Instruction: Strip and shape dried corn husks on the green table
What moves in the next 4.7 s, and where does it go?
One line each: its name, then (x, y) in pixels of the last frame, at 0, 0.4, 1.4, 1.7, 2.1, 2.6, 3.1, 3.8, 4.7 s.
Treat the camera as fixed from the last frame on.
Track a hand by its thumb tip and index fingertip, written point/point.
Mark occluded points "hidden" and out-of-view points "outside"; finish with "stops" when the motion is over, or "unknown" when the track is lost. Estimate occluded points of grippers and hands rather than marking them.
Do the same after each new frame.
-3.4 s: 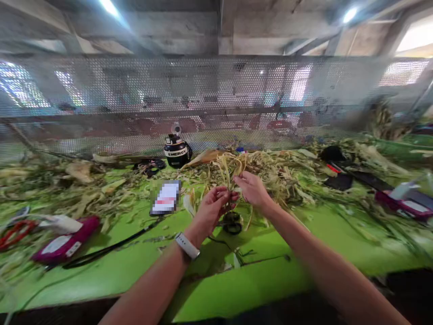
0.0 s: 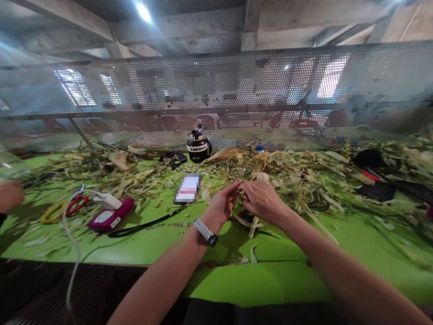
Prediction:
twisted dried corn husk strips: (240, 200) (239, 199) (241, 188) (242, 187) (236, 190) (238, 192) (249, 179) (237, 184) (248, 184)
left hand: (240, 183)/(239, 183) (242, 185)/(241, 184) (244, 183)/(238, 190) (248, 186)/(240, 194) (244, 194)/(243, 194) (248, 201)/(249, 201) (253, 191)/(250, 190) (241, 181)/(237, 187) (250, 189)/(244, 192)
right hand: (241, 199)/(240, 194) (240, 193)/(240, 194) (245, 185)/(247, 194) (252, 180)/(256, 176) (241, 191)/(239, 189) (240, 195)/(240, 196) (251, 178)/(252, 180) (253, 186)/(245, 177) (250, 181)/(248, 183)

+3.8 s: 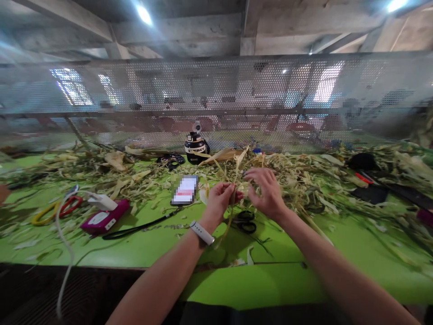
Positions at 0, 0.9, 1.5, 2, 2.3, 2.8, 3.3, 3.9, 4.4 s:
twisted dried corn husk strips: (235, 186) (246, 186) (241, 185) (247, 180) (246, 180) (245, 181) (244, 190) (233, 188) (239, 185)
left hand: (238, 183)/(234, 188) (247, 191)/(242, 193) (248, 190)/(244, 192) (248, 197)/(246, 201) (249, 197)/(247, 198) (248, 199)/(247, 197) (242, 190)/(241, 188) (235, 188)/(234, 185) (240, 191)/(241, 193)
right hand: (250, 188)/(243, 179) (248, 183)/(245, 185) (247, 185)/(244, 186) (247, 184)/(249, 191) (246, 183)/(250, 192) (245, 183)/(250, 192) (245, 183)/(246, 190) (238, 196)/(235, 195) (243, 188)/(243, 189)

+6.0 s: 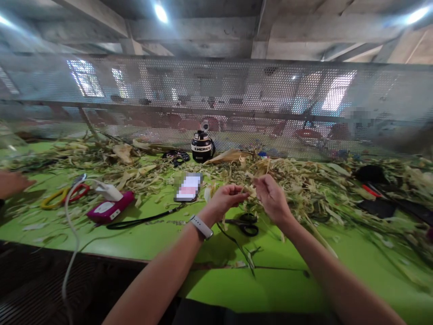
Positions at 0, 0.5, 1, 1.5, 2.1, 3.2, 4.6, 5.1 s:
twisted dried corn husk strips: (249, 190) (247, 189) (246, 189) (247, 189) (246, 187) (266, 213) (242, 187) (240, 191)
left hand: (252, 196)/(247, 194) (247, 191)/(240, 186) (246, 191)/(239, 184) (247, 191)/(240, 185) (251, 196)/(247, 193) (268, 230)/(265, 235) (244, 184)/(239, 181) (243, 181)/(242, 181)
right hand: (256, 180)/(256, 189) (250, 191)/(256, 199) (251, 191)/(255, 201) (251, 191)/(255, 200) (245, 189)/(245, 182) (271, 172)/(271, 175) (245, 193)/(252, 203) (235, 212)/(243, 218)

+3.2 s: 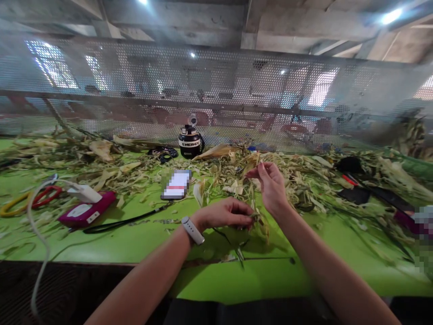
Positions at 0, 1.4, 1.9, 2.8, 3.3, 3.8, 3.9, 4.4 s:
twisted dried corn husk strips: (254, 206) (231, 182) (229, 186) (235, 186) (241, 185) (239, 190) stops
left hand: (256, 223)/(254, 228) (233, 179)/(229, 176) (232, 176)/(231, 176) (234, 178)/(229, 177) (244, 189)/(242, 192) (252, 203)/(243, 212) (253, 204)/(246, 213) (239, 183)/(240, 190)
right hand: (259, 165)/(259, 168) (234, 187)/(241, 197) (224, 207)/(232, 213) (244, 177)/(242, 188) (243, 177)/(242, 181) (234, 187)/(236, 185) (233, 185)/(236, 184) (244, 193)/(246, 195)

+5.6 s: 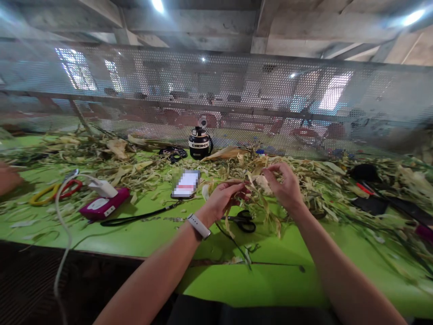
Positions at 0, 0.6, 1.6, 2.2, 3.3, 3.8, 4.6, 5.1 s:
twisted dried corn husk strips: (252, 187) (241, 188) (237, 193) (247, 186) (242, 188) (230, 183) (224, 182) (245, 182)
left hand: (246, 185)/(249, 185) (240, 180)/(238, 182) (237, 179)/(234, 179) (253, 190)/(250, 188) (244, 183)/(241, 185) (227, 169)/(232, 166) (225, 168)/(222, 166) (242, 183)/(241, 179)
right hand: (262, 173)/(263, 175) (247, 187)/(252, 197) (237, 202)/(243, 208) (251, 178)/(249, 188) (243, 185)/(247, 193) (235, 194)/(237, 199) (230, 205)/(231, 211) (255, 177)/(254, 181)

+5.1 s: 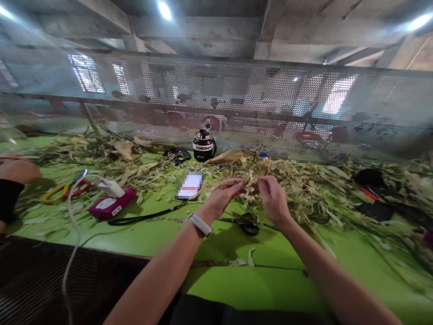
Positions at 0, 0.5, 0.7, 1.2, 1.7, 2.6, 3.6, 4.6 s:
twisted dried corn husk strips: (249, 185) (251, 187) (251, 187) (250, 187) (252, 188) (253, 188) (241, 184) (248, 198)
left hand: (246, 185)/(245, 182) (249, 192)/(250, 184) (248, 187)/(249, 184) (245, 185)/(245, 181) (243, 193)/(250, 189) (251, 195)/(251, 187) (238, 182)/(235, 181) (251, 198)/(249, 198)
right hand: (259, 181)/(258, 184) (264, 179)/(263, 185) (262, 180)/(261, 185) (258, 183)/(256, 187) (262, 185)/(261, 190) (262, 181)/(260, 185) (249, 186)/(262, 167) (250, 193)/(244, 192)

